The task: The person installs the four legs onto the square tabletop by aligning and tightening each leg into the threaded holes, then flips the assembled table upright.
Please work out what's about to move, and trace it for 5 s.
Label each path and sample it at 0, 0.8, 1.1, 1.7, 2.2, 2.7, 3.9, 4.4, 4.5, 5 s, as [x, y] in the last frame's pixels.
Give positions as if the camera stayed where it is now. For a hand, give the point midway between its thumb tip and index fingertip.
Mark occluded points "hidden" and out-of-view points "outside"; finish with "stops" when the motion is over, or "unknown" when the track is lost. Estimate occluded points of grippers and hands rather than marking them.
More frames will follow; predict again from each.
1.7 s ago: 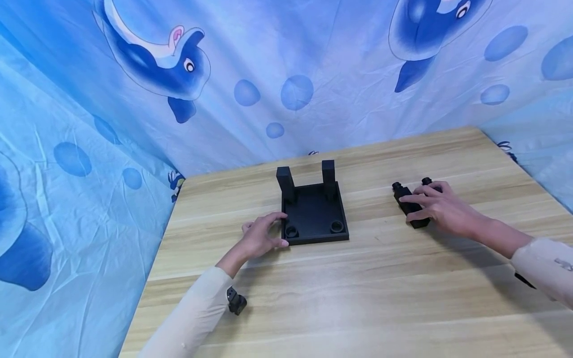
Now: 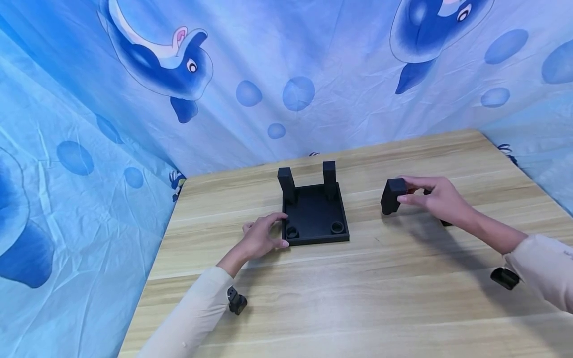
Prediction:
black threaded table leg: [393, 196] [376, 200] [363, 203] [341, 211] [339, 215] [338, 211] [331, 214] [335, 214] stops
right hand: [397, 188] [379, 190] [367, 194] [342, 201] [337, 205] [328, 204] [324, 206] [329, 211] [327, 204] [330, 209]

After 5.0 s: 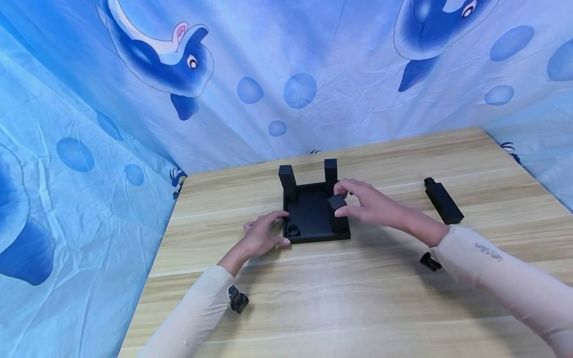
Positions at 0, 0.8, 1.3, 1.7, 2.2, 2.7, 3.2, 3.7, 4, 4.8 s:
right hand: [331, 207] [332, 209] [328, 206] [332, 211] [332, 207] [334, 215] [332, 207] [332, 207] [332, 208] [364, 199]

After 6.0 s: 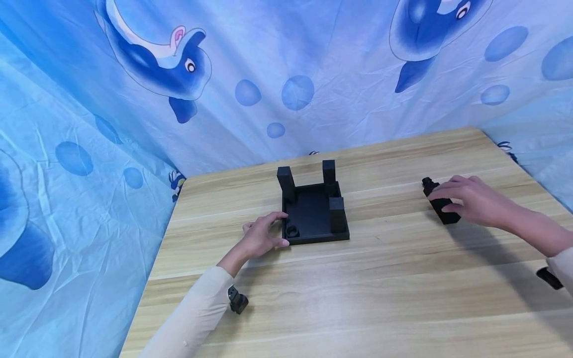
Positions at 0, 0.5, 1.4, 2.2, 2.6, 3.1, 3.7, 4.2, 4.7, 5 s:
black threaded table leg: [441, 201] [442, 202] [442, 201] [440, 199] [439, 192] [419, 189] [399, 184] [367, 182] [343, 179] [331, 181]
right hand: [436, 206] [455, 210] [448, 215] [446, 213] [435, 190] [425, 175] [402, 168] [369, 168] [341, 165] [327, 167]

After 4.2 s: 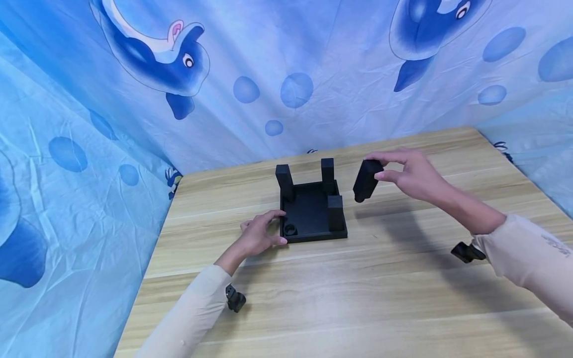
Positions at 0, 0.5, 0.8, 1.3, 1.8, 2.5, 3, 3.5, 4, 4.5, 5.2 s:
black threaded table leg: [367, 180] [344, 178] [331, 179] [304, 196] [286, 214] stops
right hand: [368, 166] [341, 163] [326, 165] [295, 183] [275, 202] [273, 206] [273, 213] [273, 213] [277, 214] [272, 213] [273, 211]

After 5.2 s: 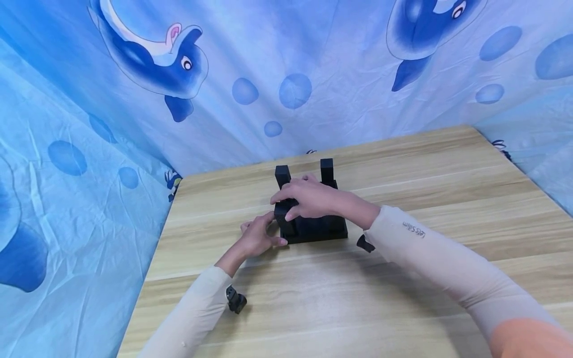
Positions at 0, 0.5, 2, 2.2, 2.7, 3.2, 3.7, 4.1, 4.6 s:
left hand: [282, 227] [281, 228] [281, 226] [281, 227] [281, 229] [281, 227] [281, 227] [278, 226] [267, 215]
right hand: [273, 211] [279, 216] [271, 214] [269, 215] [270, 213] [274, 216] [274, 217] [282, 202] [321, 180]

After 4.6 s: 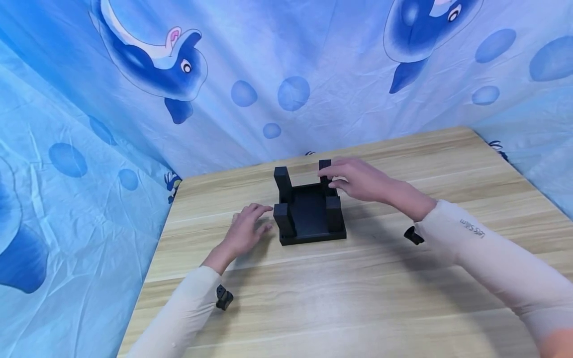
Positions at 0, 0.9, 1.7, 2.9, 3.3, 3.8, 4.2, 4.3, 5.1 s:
black square tabletop with two legs: [312, 213] [311, 212] [313, 213] [317, 205] [316, 206] [318, 214] [319, 206] [319, 205] [320, 199]
black threaded table leg: [334, 214] [334, 213] [338, 215] [346, 203] [345, 200] [342, 185] [340, 154] stops
black threaded table leg: [284, 220] [284, 220] [287, 224] [287, 211] [280, 209] [278, 198] [281, 166] [281, 165] [286, 161]
right hand: [319, 181] [340, 214] [345, 208] [355, 200] [354, 205] [354, 202] [360, 200] stops

